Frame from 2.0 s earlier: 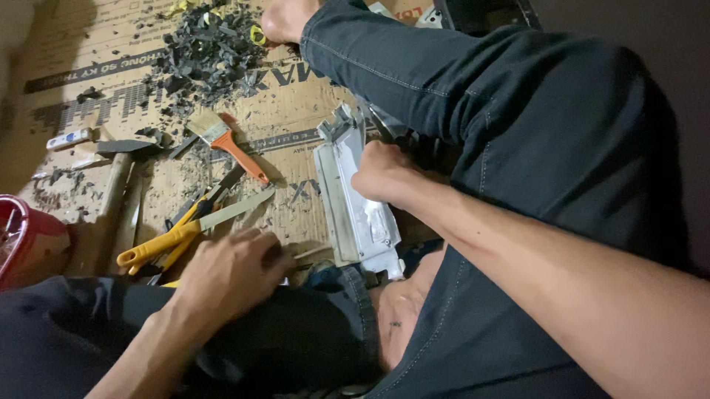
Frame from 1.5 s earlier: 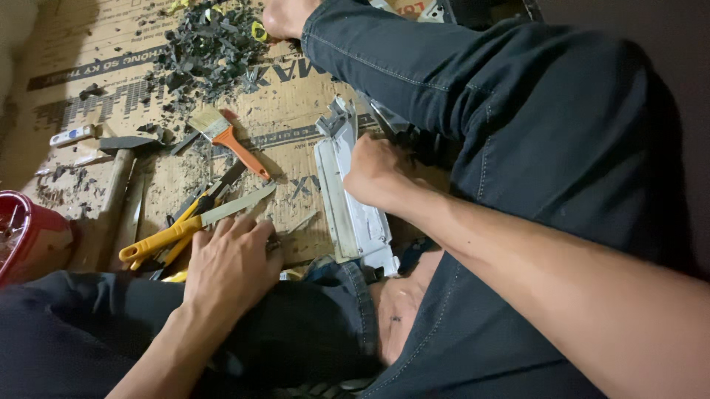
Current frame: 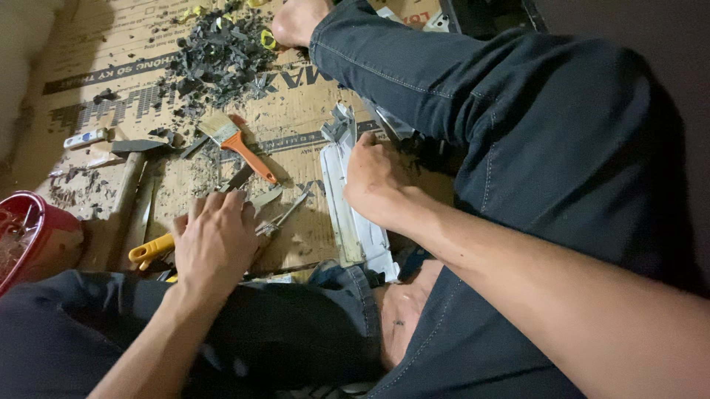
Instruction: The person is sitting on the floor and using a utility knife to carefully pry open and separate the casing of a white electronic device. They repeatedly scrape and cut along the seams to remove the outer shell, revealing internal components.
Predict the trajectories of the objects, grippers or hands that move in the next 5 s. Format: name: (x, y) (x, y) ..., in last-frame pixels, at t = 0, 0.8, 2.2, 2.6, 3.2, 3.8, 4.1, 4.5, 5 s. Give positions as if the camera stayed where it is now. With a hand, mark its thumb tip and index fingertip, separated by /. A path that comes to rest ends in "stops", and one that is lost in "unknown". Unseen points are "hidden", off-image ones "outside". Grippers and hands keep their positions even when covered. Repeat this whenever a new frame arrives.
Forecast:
white-grey device casing: (355, 199) (348, 201) (348, 201) (349, 202) (342, 201) (350, 167) (330, 146) (321, 189) (337, 202)
long yellow-handled knife: (200, 228) (240, 208) (312, 253) (295, 261) (272, 271) (257, 277) (249, 280) (235, 285) (217, 245)
left hand: (255, 200)/(241, 199) (302, 182)/(295, 193) (323, 202)/(320, 207) (310, 197)/(306, 205) (315, 213)/(305, 226) (294, 173)/(299, 187) (301, 177)/(300, 192) (330, 224)/(301, 228) (281, 226)/(309, 217)
right hand: (358, 181)/(373, 146) (359, 161)/(374, 144) (364, 161)/(369, 147) (361, 161)/(367, 143) (361, 166)/(367, 145) (362, 140)/(371, 130) (325, 167)/(340, 156) (331, 196)/(363, 214) (364, 180)/(380, 195)

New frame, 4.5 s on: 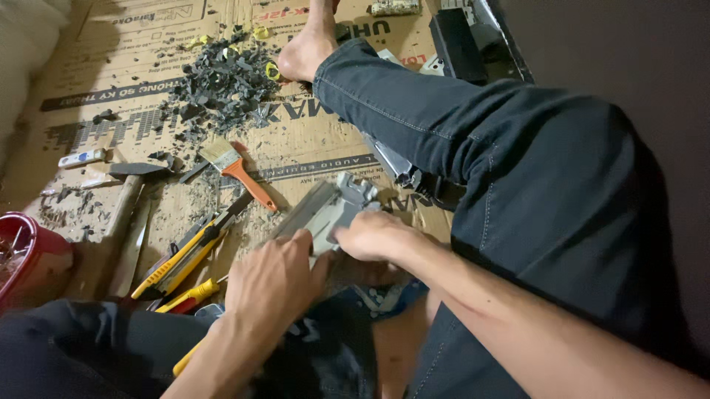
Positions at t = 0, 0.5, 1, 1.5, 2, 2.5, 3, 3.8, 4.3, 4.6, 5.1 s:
white-grey device casing: (322, 219) (337, 233) (319, 251) (310, 251) (312, 217) (314, 218) (345, 211) (349, 210) (351, 208) (348, 206) (340, 195)
long yellow-handled knife: (233, 316) (215, 276) (223, 281) (231, 286) (201, 290) (183, 273) (231, 244) (262, 241) stops
red-and-black pliers: hidden hidden (162, 271) (162, 271) (162, 271) (162, 271) (194, 253) (182, 254) (195, 220) (246, 249) (288, 254)
yellow snap-off box cutter: (186, 248) (186, 248) (186, 248) (186, 248) (186, 248) (194, 256) (203, 265) (234, 263) stops
left hand: (330, 256)/(301, 258) (280, 254)/(308, 246) (293, 237)/(264, 239) (283, 250)/(282, 259) (269, 224)/(263, 236) (235, 225)/(234, 226) (222, 234)/(207, 230) (196, 277)/(164, 271) (190, 229)/(191, 236) (249, 268)/(239, 270) (280, 268)/(268, 274)
right hand: (331, 228)/(361, 245) (364, 212)/(379, 228) (361, 239)/(359, 251) (361, 256)/(363, 263) (367, 212)/(369, 219) (358, 225)/(360, 219) (363, 206)/(370, 194) (369, 203)/(375, 209) (372, 201)/(377, 203) (369, 201)/(376, 201) (361, 190)/(364, 198)

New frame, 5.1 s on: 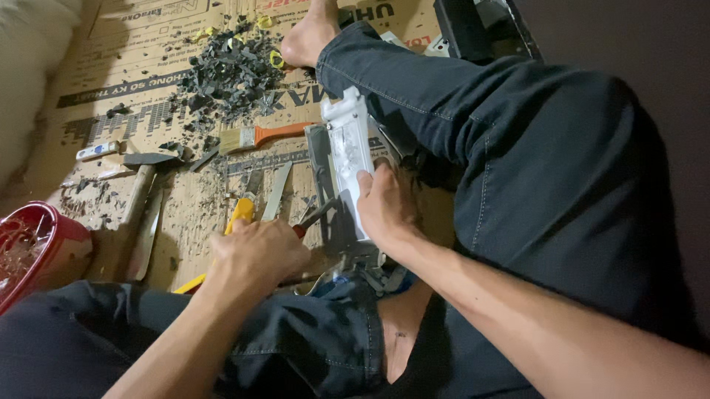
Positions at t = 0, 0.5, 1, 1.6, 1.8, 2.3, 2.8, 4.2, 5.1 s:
white-grey device casing: (346, 177) (341, 169) (338, 173) (338, 191) (336, 192) (335, 193) (327, 199) (330, 208) (335, 209)
long yellow-handled knife: (270, 216) (270, 216) (270, 216) (270, 216) (270, 216) (244, 235) (250, 230) (267, 239) (272, 234)
red-and-black pliers: (295, 233) (289, 233) (279, 233) (188, 214) (194, 222) (198, 226) stops
left hand: (289, 249)/(278, 256) (297, 245)/(287, 265) (288, 243)/(272, 264) (201, 217)/(177, 226) (210, 220)/(186, 215) (254, 224)/(252, 211) (258, 225)/(241, 210) (331, 201)/(325, 213) (337, 192)/(326, 207)
right hand: (366, 171)/(371, 180) (358, 159)/(367, 168) (354, 171)/(373, 174) (366, 195)/(371, 184) (374, 211)/(377, 207) (372, 220)/(372, 210) (370, 204)/(375, 210) (370, 208)/(365, 226) (373, 223)/(369, 231)

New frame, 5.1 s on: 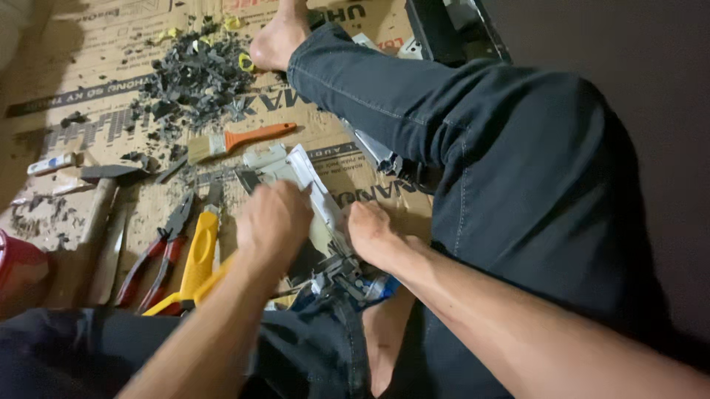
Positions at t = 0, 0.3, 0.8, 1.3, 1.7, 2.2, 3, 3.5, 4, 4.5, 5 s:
white-grey device casing: (313, 216) (312, 222) (307, 202) (309, 197) (305, 199) (308, 200) (298, 200) stops
long yellow-handled knife: (244, 253) (241, 245) (274, 274) (268, 255) (270, 273) (268, 275) (241, 269) (237, 277) (241, 282) (247, 296) (245, 298)
left hand: (314, 201)/(303, 216) (301, 199)/(292, 208) (332, 220)/(328, 239) (330, 214)/(322, 230) (332, 219)/(328, 240) (313, 216)/(316, 233) (306, 254)/(298, 262) (298, 256)/(299, 266) (300, 259)/(300, 264) (307, 253)/(310, 259) (305, 260)/(312, 266)
right hand: (352, 229)/(348, 237) (354, 220)/(350, 232) (353, 230)/(353, 238) (363, 241)/(370, 234) (355, 232)/(349, 229) (362, 230)/(354, 224) (346, 231)/(345, 224) (342, 234)/(345, 226) (341, 228)/(346, 220) stops

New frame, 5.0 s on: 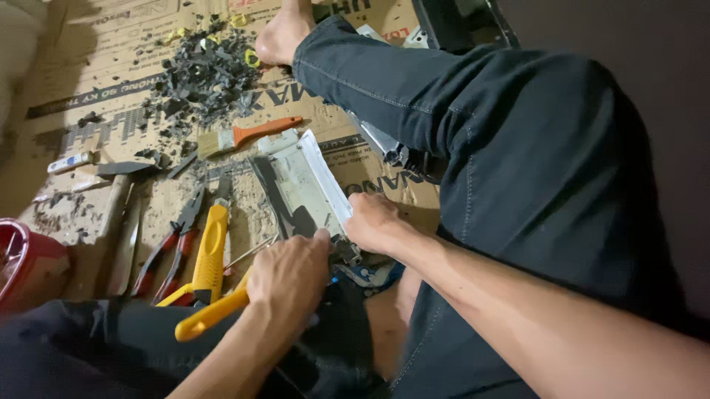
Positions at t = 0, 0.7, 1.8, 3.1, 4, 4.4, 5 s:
white-grey device casing: (304, 196) (301, 196) (306, 192) (299, 187) (267, 131) (253, 149) (253, 137)
long yellow-handled knife: (253, 289) (244, 272) (260, 266) (232, 257) (142, 254) (80, 178) (89, 125)
left hand: (311, 252)/(318, 258) (311, 251)/(308, 258) (319, 235)/(315, 246) (309, 212)/(299, 229) (226, 161)/(233, 174) (163, 96)/(180, 78) (178, 63)/(190, 62)
right hand: (347, 221)/(351, 212) (348, 226)/(354, 218) (351, 220)/(355, 225) (335, 218)/(341, 220) (290, 119)/(294, 112) (251, 101)/(284, 104) (262, 89)/(286, 97)

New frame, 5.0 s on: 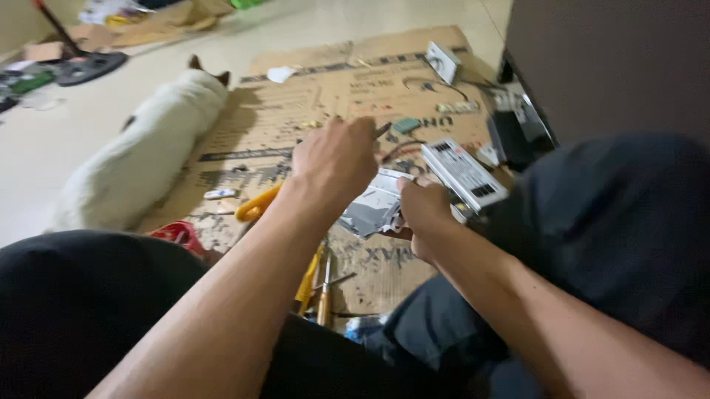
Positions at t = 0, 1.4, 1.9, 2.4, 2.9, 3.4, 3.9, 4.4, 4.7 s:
white-grey device casing: (377, 205) (407, 213) (393, 233) (409, 237) (398, 232) (394, 238) stops
long yellow-handled knife: (305, 175) (330, 235) (366, 268) (325, 259) (337, 274) (358, 280) (359, 286) (383, 314) (391, 314)
left hand: (366, 155)/(367, 155) (374, 229)/(375, 232) (404, 236)/(397, 246) (375, 243)/(369, 255) (380, 267)/(374, 282) (377, 264)/(374, 280) (379, 260)/(374, 271) (393, 272)/(389, 283) (397, 271)/(395, 282)
right hand: (397, 178)/(404, 186) (456, 186)/(442, 205) (385, 232)/(393, 243) (439, 251)/(433, 237) (435, 260)/(415, 222) (434, 271)/(416, 229) (432, 265)/(411, 230) stops

